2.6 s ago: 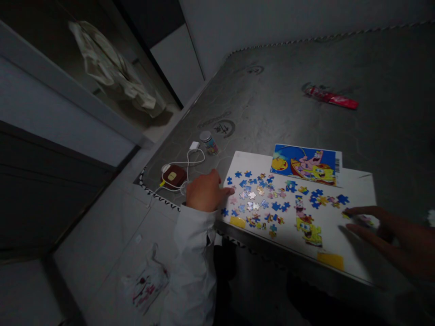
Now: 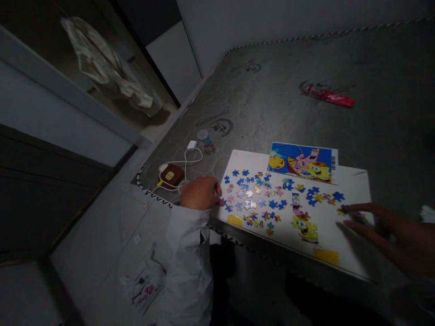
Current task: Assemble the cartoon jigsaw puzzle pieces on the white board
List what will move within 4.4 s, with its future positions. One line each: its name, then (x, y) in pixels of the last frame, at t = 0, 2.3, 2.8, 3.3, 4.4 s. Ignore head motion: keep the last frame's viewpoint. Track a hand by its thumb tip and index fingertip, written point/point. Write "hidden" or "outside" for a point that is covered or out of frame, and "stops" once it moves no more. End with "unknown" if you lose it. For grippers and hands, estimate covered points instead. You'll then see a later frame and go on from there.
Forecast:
left hand: (218, 204)/(216, 196) (255, 227)/(249, 214) (257, 220)/(258, 225) (287, 221)/(290, 225) (291, 225)/(286, 214)

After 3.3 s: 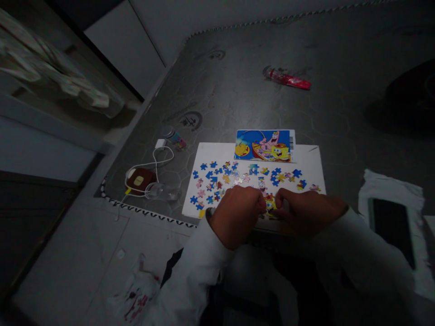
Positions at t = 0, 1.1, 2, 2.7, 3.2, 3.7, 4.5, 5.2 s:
left hand: (257, 205)/(261, 209) (261, 208)/(257, 199) (261, 211)/(251, 206) (262, 211)/(246, 215) (260, 208)/(247, 207) (260, 208)/(248, 212) (259, 212)/(247, 212) (261, 215)/(247, 216)

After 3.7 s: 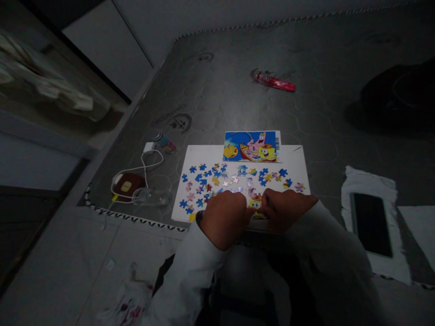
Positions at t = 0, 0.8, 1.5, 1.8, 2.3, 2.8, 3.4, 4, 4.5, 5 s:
left hand: (250, 209)/(238, 213) (249, 213)/(238, 213) (251, 215)/(238, 217) (248, 215)/(235, 214) (254, 205)/(236, 207) (249, 212)/(237, 211) (243, 196)/(250, 185) (243, 205)/(248, 190) (238, 208)/(245, 194) (225, 205)/(232, 202)

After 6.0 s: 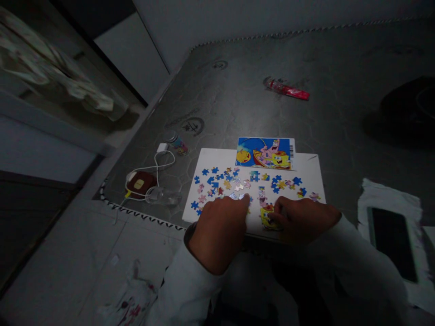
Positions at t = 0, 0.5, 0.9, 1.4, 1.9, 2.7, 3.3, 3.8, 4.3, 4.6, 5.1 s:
left hand: (236, 212)/(245, 198) (218, 204)/(228, 194) (190, 192)/(199, 189) (190, 192)/(200, 190) (196, 190)/(200, 184) (197, 179)/(196, 177) (198, 180)/(199, 175) (199, 181)/(199, 175) (197, 182)/(201, 176) stops
right hand: (271, 212)/(279, 217) (273, 212)/(281, 218) (269, 204)/(278, 214) (273, 209)/(275, 218) (274, 211)/(277, 219) (280, 209)/(290, 223) stops

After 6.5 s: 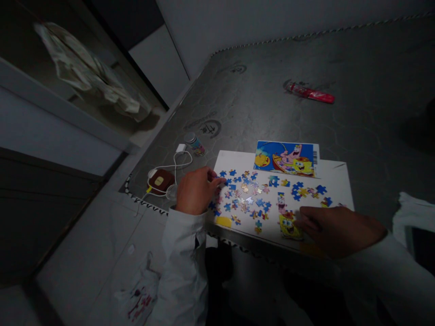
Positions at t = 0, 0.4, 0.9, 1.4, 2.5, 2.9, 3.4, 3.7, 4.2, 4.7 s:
left hand: (221, 179)/(215, 181) (222, 177)/(217, 182) (225, 178)/(222, 179) (225, 175)/(223, 176) (224, 176)/(224, 170) (224, 175)/(222, 171) (224, 177)/(220, 173) (225, 178)/(219, 173) (222, 178)/(217, 175) (213, 177)/(216, 172)

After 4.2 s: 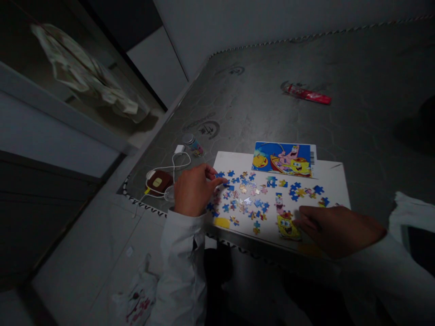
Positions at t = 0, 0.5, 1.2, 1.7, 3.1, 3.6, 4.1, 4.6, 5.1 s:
left hand: (221, 179)/(215, 176) (212, 178)/(215, 173) (213, 179)/(213, 179) (218, 175)/(218, 173) (215, 172)/(216, 169) (216, 171)/(217, 170) (217, 175)/(218, 171) (220, 184)/(220, 179) (231, 203)/(236, 199)
right hand: (297, 217)/(308, 232) (297, 218)/(310, 233) (297, 217)/(310, 233) (297, 218)/(310, 232) (322, 216)/(341, 229) (339, 206)/(367, 217) (338, 207)/(358, 216) (338, 209)/(354, 215) (325, 212)/(337, 217)

